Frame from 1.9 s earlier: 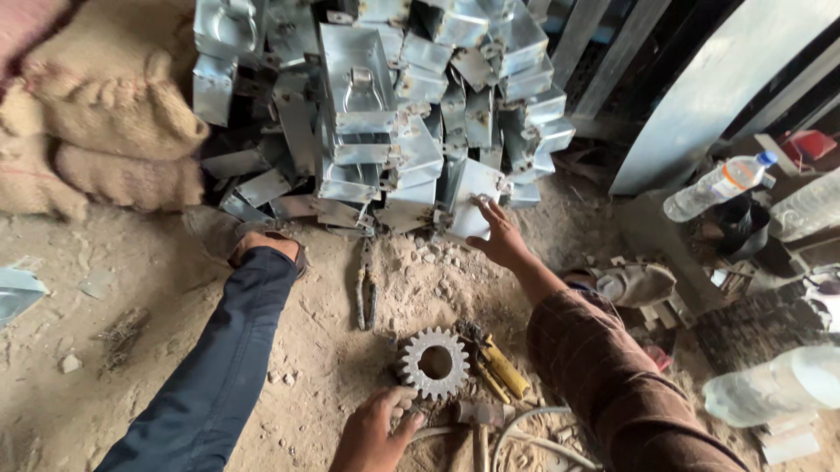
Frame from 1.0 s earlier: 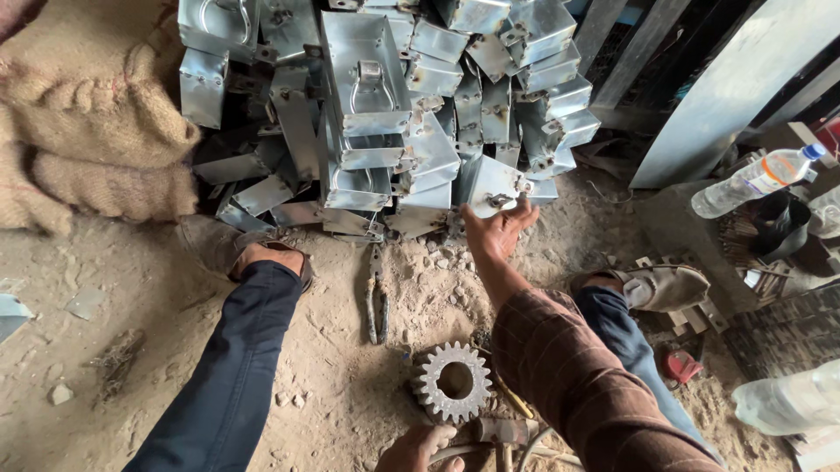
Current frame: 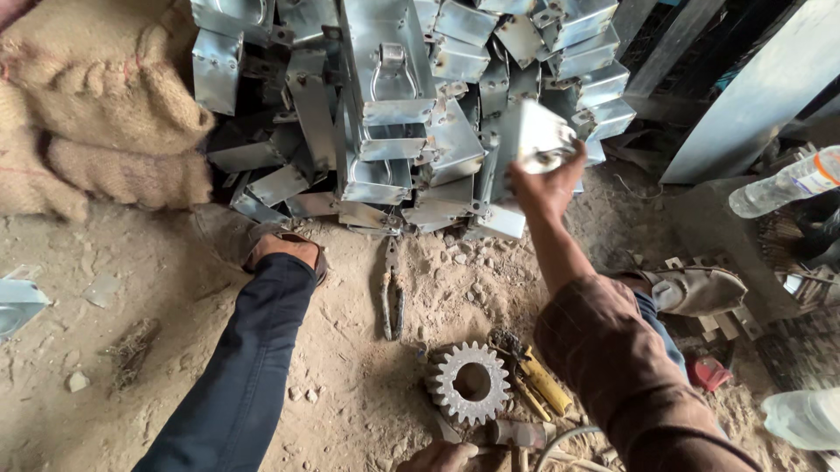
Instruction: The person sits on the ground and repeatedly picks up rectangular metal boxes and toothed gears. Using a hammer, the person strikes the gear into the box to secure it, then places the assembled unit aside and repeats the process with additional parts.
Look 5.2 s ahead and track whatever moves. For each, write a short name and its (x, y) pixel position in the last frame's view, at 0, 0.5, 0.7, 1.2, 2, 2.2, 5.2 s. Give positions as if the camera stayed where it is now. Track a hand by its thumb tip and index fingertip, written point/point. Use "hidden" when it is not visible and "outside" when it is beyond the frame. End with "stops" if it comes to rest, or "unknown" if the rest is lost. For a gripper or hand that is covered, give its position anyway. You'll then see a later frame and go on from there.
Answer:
galvanized metal box with latch: (539, 138) (573, 133) (530, 154) (502, 159) (528, 207) stops
hammer with wooden handle: (518, 450) (518, 450) (518, 450) (518, 450) (518, 450) (518, 450) (591, 444)
left hand: (296, 254)/(294, 256) (295, 259)/(297, 258) (293, 258)/(294, 255) (460, 471)/(463, 450) outside/(477, 448) outside/(466, 446) outside
right hand: (515, 171)/(578, 143) (549, 157)/(618, 138) (502, 177)/(569, 142) (486, 208)/(519, 141) outside outside (586, 435)/(576, 450)

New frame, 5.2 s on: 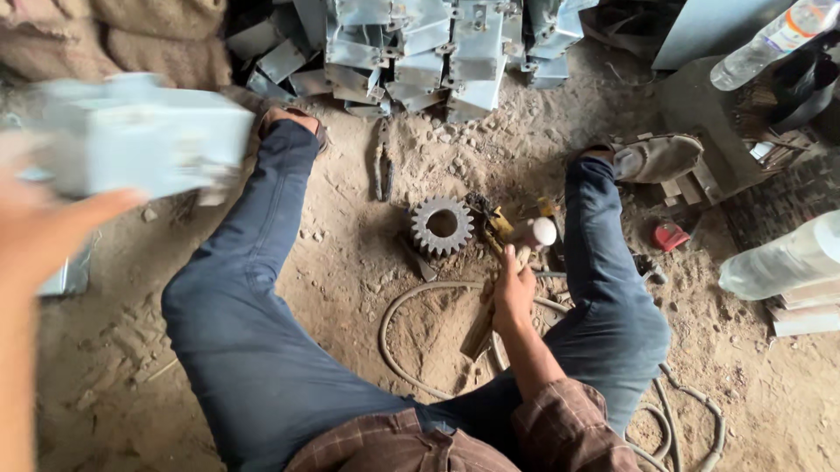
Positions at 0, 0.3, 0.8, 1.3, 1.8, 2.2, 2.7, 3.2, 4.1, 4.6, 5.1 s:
galvanized metal box with latch: (147, 142) (407, 217) (434, 222) (434, 222) (438, 220) (437, 221) (439, 220) (437, 225) (475, 211) stops
hammer with wooden handle: (517, 266) (521, 262) (504, 256) (518, 243) (491, 233) (480, 227) (489, 211) (484, 213) (513, 232) (481, 229) (472, 231)
left hand: (129, 198)/(63, 154) (389, 247)/(386, 205) (435, 245)/(431, 199) (437, 241)/(432, 200) (440, 239)/(433, 195) (439, 243)/(437, 198) (438, 244)/(437, 201) (440, 245)/(438, 199) (473, 232)/(456, 210) (472, 233)/(456, 208) (469, 233)/(461, 214)
right hand: (508, 252)/(502, 267) (504, 254)/(507, 261) (510, 250)/(492, 263) (510, 248)/(495, 261) (489, 231)/(482, 251) (479, 221)/(471, 237) (481, 207)/(476, 229) (479, 205)/(478, 229) (515, 232)/(508, 255) (477, 231)/(477, 259) (471, 226)/(469, 247)

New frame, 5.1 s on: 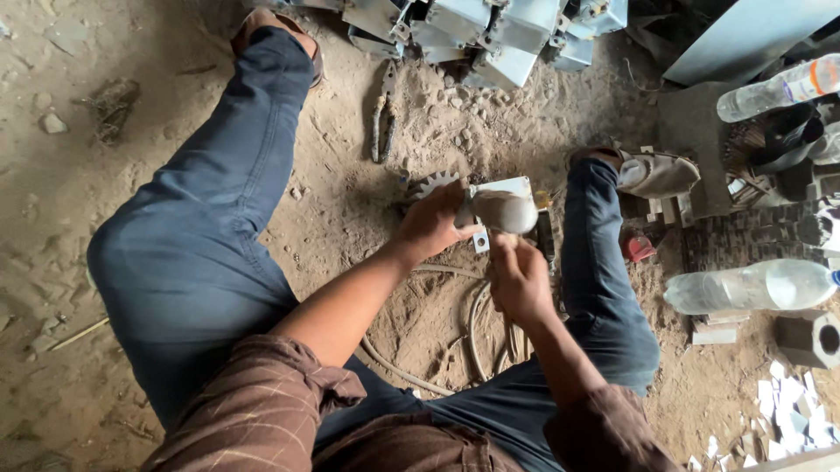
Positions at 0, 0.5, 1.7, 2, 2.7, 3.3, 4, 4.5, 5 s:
galvanized metal box with latch: (493, 201) (492, 197) (481, 208) (478, 207) (491, 219) (427, 212) (422, 222) stops
hammer with wooden handle: (504, 236) (507, 233) (514, 215) (508, 202) (551, 280) (590, 285) (503, 264) (500, 252) (522, 238)
left hand: (479, 226)/(475, 203) (481, 228)/(469, 198) (483, 233)/(480, 197) (479, 232)/(467, 195) (475, 241)/(475, 201) (423, 232)/(442, 203) (417, 229)/(434, 214) (418, 230)/(434, 211) (421, 232)/(429, 216)
right hand: (506, 231)/(494, 253) (510, 237)/(499, 259) (502, 206)/(492, 234) (496, 197)/(489, 227) (536, 279)/(527, 285) (586, 298)/(556, 299) (505, 259)/(489, 278) (509, 243)/(489, 265) (520, 233)/(501, 258)

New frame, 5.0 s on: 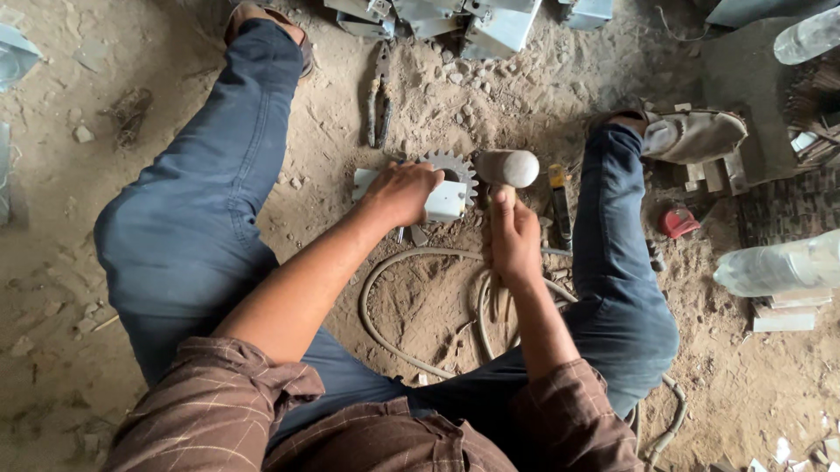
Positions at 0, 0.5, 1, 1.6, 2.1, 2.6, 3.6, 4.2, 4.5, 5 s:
galvanized metal box with latch: (415, 194) (418, 201) (415, 199) (407, 205) (425, 178) (423, 183) (435, 185) stops
hammer with wooden handle: (503, 202) (486, 211) (497, 209) (506, 229) (536, 231) (510, 233) (531, 229) (497, 232) (504, 234) (499, 226)
left hand: (417, 208)/(424, 192) (414, 207)/(425, 190) (410, 211)/(421, 195) (418, 230)/(425, 199) (414, 155)/(411, 150) (411, 184)/(407, 189) (459, 203)/(432, 160) (454, 216)/(438, 167) stops
right hand: (498, 197)/(485, 224) (486, 201)/(478, 230) (499, 199)/(484, 230) (516, 217)/(492, 243) (546, 220)/(514, 241) (517, 226)/(498, 253) (533, 225)/(511, 241) (500, 224)/(488, 243) stops

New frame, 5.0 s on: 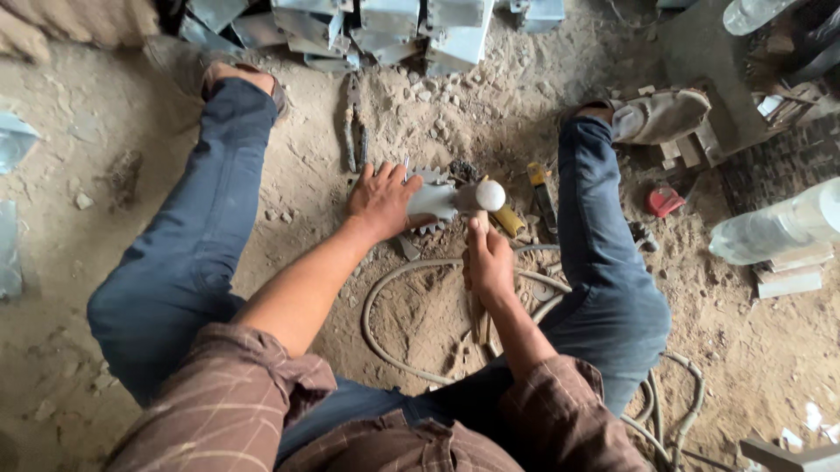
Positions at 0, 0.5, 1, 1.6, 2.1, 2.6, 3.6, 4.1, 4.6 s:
galvanized metal box with latch: (412, 199) (410, 200) (411, 197) (410, 200) (413, 205) (414, 205) (401, 166) (403, 219) (404, 213)
hammer with wooden handle: (478, 226) (491, 214) (486, 209) (480, 229) (492, 233) (526, 213) (530, 215) (512, 226) (460, 244)
left hand: (434, 222)/(419, 177) (436, 222)/(416, 176) (436, 224)/(414, 182) (434, 223)/(411, 177) (424, 238)/(409, 188) (434, 191)/(407, 184) (404, 162)/(395, 158) (412, 217)/(404, 204) (417, 217)/(410, 201)
right hand: (479, 221)/(472, 244) (486, 210)/(471, 228) (478, 206)/(472, 220) (476, 222)/(468, 242) (489, 222)/(479, 242) (529, 209)/(510, 235) (537, 211)/(512, 240) (513, 224)/(495, 243) (464, 238)/(454, 259)

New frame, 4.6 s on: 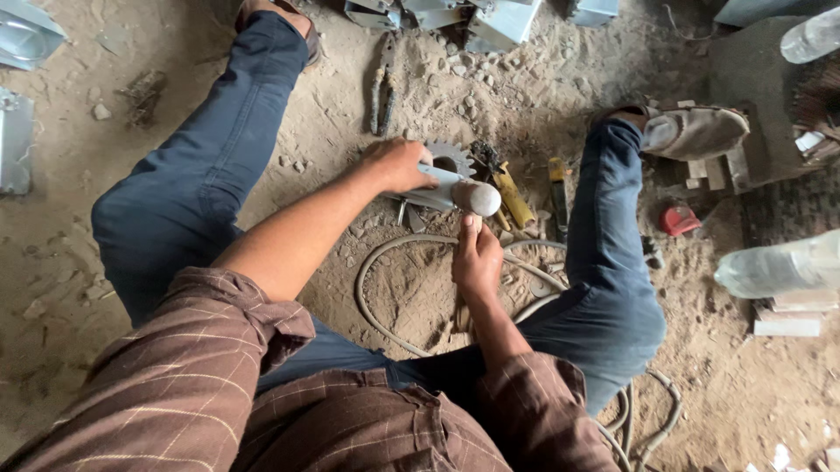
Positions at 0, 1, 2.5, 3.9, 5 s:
galvanized metal box with latch: (420, 185) (420, 191) (420, 191) (397, 186) (394, 193)
hammer with wooden handle: (472, 224) (495, 206) (476, 242) (462, 259) (462, 259)
left hand: (433, 190)/(428, 173) (431, 196)/(425, 179) (397, 223)/(388, 198) (392, 181)/(393, 159) (396, 199)/(395, 169)
right hand: (478, 219)/(464, 238) (491, 201)/(474, 223) (464, 244)/(479, 253) (449, 223)/(409, 231) (441, 239)/(405, 226)

